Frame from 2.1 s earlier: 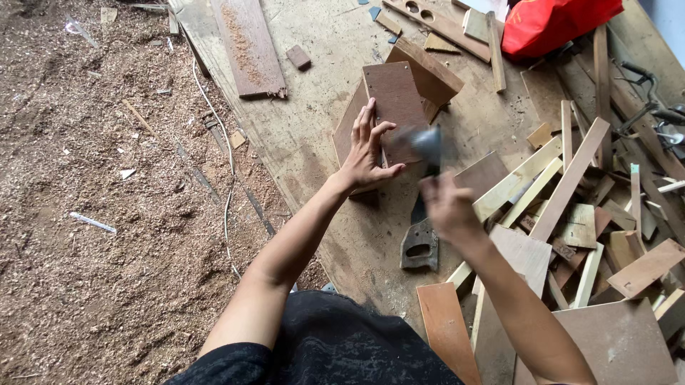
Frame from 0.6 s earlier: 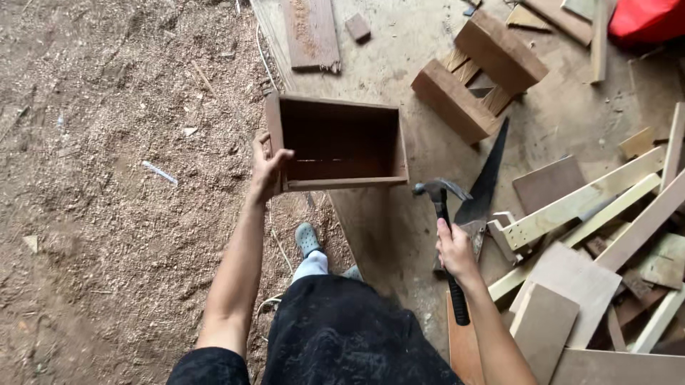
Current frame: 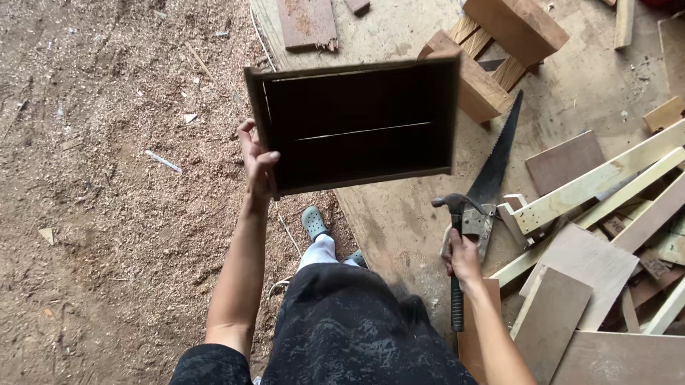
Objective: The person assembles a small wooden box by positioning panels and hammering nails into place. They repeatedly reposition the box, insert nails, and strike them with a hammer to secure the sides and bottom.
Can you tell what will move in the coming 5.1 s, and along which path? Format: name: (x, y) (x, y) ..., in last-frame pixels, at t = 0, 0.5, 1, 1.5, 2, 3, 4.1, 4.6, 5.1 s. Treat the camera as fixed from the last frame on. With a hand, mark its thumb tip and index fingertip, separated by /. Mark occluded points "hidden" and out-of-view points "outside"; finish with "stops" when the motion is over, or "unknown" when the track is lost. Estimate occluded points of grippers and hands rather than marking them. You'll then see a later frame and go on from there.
small wooden box: (355, 126) (423, 152) (386, 116) (397, 129) (405, 124) (407, 109) (394, 109) (390, 109) (387, 109)
claw hammer with black handle: (457, 244) (442, 273) (445, 259) (447, 284) stops
left hand: (279, 151)/(260, 122) (292, 176)/(310, 170) (378, 166)/(343, 97) (422, 175)/(385, 83) (398, 154)/(402, 98) (412, 140)/(419, 84) (395, 132)/(416, 39) stops
right hand: (452, 231)/(449, 250) (433, 248)/(436, 255) (435, 253)/(435, 257) (434, 203)/(435, 176) (479, 107)/(459, 119) (437, 138)/(432, 130) (424, 163)/(435, 147) (448, 128)/(450, 118) (419, 116)/(423, 112)

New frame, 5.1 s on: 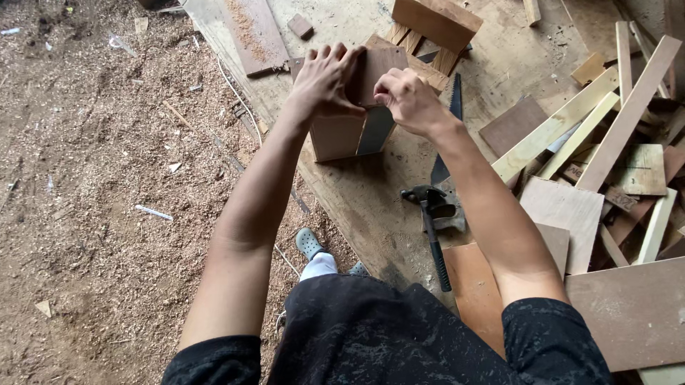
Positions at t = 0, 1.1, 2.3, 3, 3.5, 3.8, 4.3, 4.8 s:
small wooden box: (351, 102) (349, 97) (326, 116) (330, 113) (333, 114) (337, 109) (340, 114) (351, 101)
claw hammer with black handle: (431, 227) (433, 225) (378, 43) (365, 51) (381, 49) outside (457, 173) (420, 217)
left hand: (363, 121)/(359, 43) (354, 113)/(366, 83) (362, 136)/(364, 87) (372, 136)/(356, 71) (370, 138)/(354, 80) (368, 134)/(348, 69) (367, 135)/(344, 70) (367, 130)/(343, 62)
right hand: (378, 99)/(380, 96) (423, 226)/(433, 217) (399, 96)/(414, 82) (408, 80)/(424, 82) (412, 62)/(433, 65) (540, 13)/outside (435, 171)/(452, 175) (395, 213)/(406, 209)

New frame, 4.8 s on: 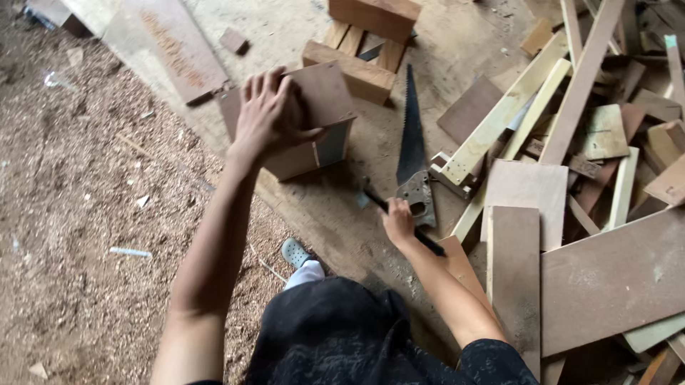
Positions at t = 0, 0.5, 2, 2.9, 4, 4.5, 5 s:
small wooden box: (294, 118) (309, 117) stops
claw hammer with black handle: (396, 214) (405, 227) (405, 227) (394, 225) stops
small metal nail: hidden hidden (359, 118) (331, 113) (332, 107) stops
left hand: (323, 139)/(285, 73) (393, 199)/(400, 188) (360, 124)/(360, 116) (329, 114)/(329, 111) (333, 109)/(332, 108) stops
right hand: (376, 209)/(387, 203) (442, 122)/(439, 124) (361, 120)/(361, 119) (368, 224)/(374, 203) (372, 223)/(377, 207) stops

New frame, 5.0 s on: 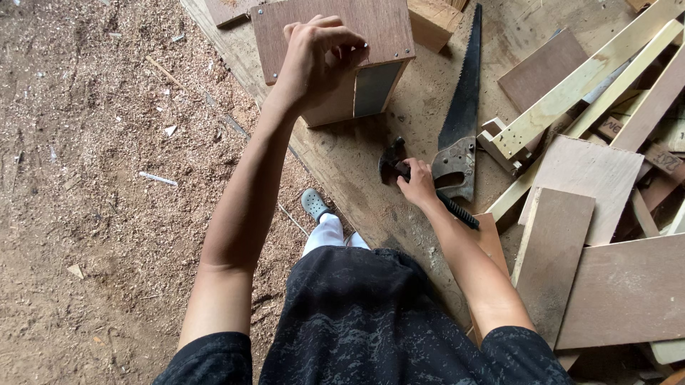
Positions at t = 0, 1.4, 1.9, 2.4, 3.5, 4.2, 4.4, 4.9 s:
claw hammer with black handle: (420, 185) (420, 182) (454, 168) (464, 86) (431, 73) (427, 74) (430, 57) (414, 84)
small metal nail: (366, 46) (369, 45) (369, 46) (361, 59) stops
left hand: (366, 47)/(364, 50) (368, 49)/(365, 48) (366, 51)/(363, 48) (362, 60)/(360, 57) (360, 69)/(358, 65) (358, 64)/(359, 64) (359, 65)/(359, 61) (365, 62)/(362, 66)
right hand: (400, 178)/(407, 162) (400, 172)/(407, 162) (435, 148)/(434, 148) (445, 78)/(449, 100) (410, 72)/(421, 84) (408, 74)/(419, 89) (414, 57)/(430, 67) (397, 77)/(413, 91)

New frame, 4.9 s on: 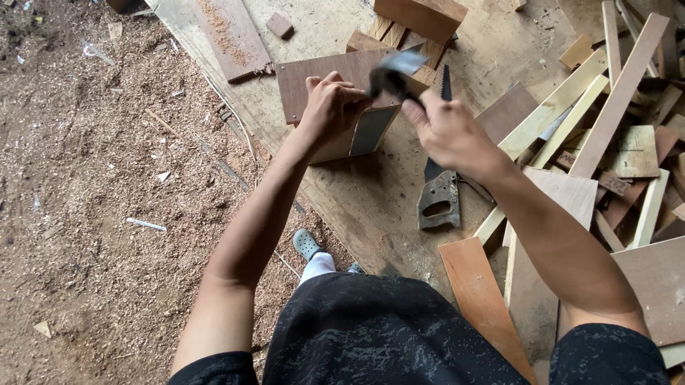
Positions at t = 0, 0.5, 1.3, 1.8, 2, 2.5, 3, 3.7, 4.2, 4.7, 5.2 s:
claw hammer with black handle: (417, 107) (425, 93) (425, 88) (432, 90) (423, 96) (436, 77) (443, 89) (437, 89) (458, 81) (476, 65) (479, 73)
left hand: (373, 99)/(369, 103) (370, 103)/(367, 104) (369, 104)/(368, 104) (370, 105)/(367, 104) (367, 104)/(367, 103) (366, 103)/(367, 102) (365, 105)/(366, 107) (365, 107)/(368, 106) (359, 112)/(364, 106) (358, 119)/(346, 105) (357, 119)/(343, 107)
right hand: (407, 100)/(415, 115) (419, 97)/(423, 113) (415, 92)/(422, 107) (423, 82)/(424, 102) (419, 96)/(423, 119) (427, 77)/(433, 102) (435, 79)/(433, 101) (429, 90)/(439, 112) (455, 78)/(447, 103) (478, 72)/(461, 89) (484, 77)/(463, 106)

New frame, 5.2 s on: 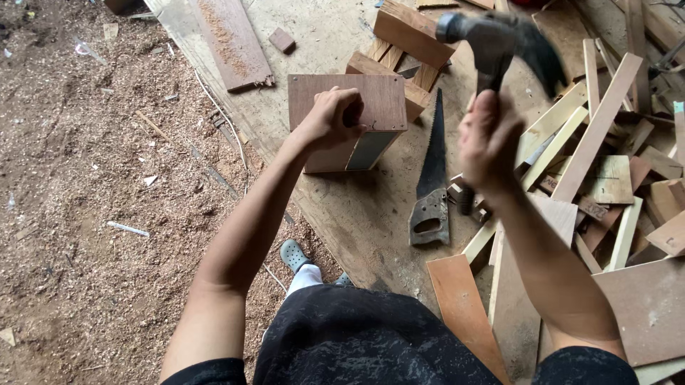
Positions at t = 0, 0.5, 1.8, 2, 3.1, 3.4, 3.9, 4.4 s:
claw hammer with black handle: (487, 94) (498, 99) (452, 111) (449, 115) (455, 115) (439, 126) (461, 110) (458, 106)
left hand: (362, 129)/(351, 116) (362, 131)/(352, 115) (359, 138)/(368, 103) (361, 147)/(367, 90) (365, 144)/(367, 88) stops
right hand: (492, 98)/(469, 124) (478, 108)/(461, 129) (443, 102)/(447, 126) (436, 110)/(445, 133) (442, 117)/(441, 148) (438, 127)/(439, 143) (459, 118)/(454, 128) (447, 119)/(439, 130)

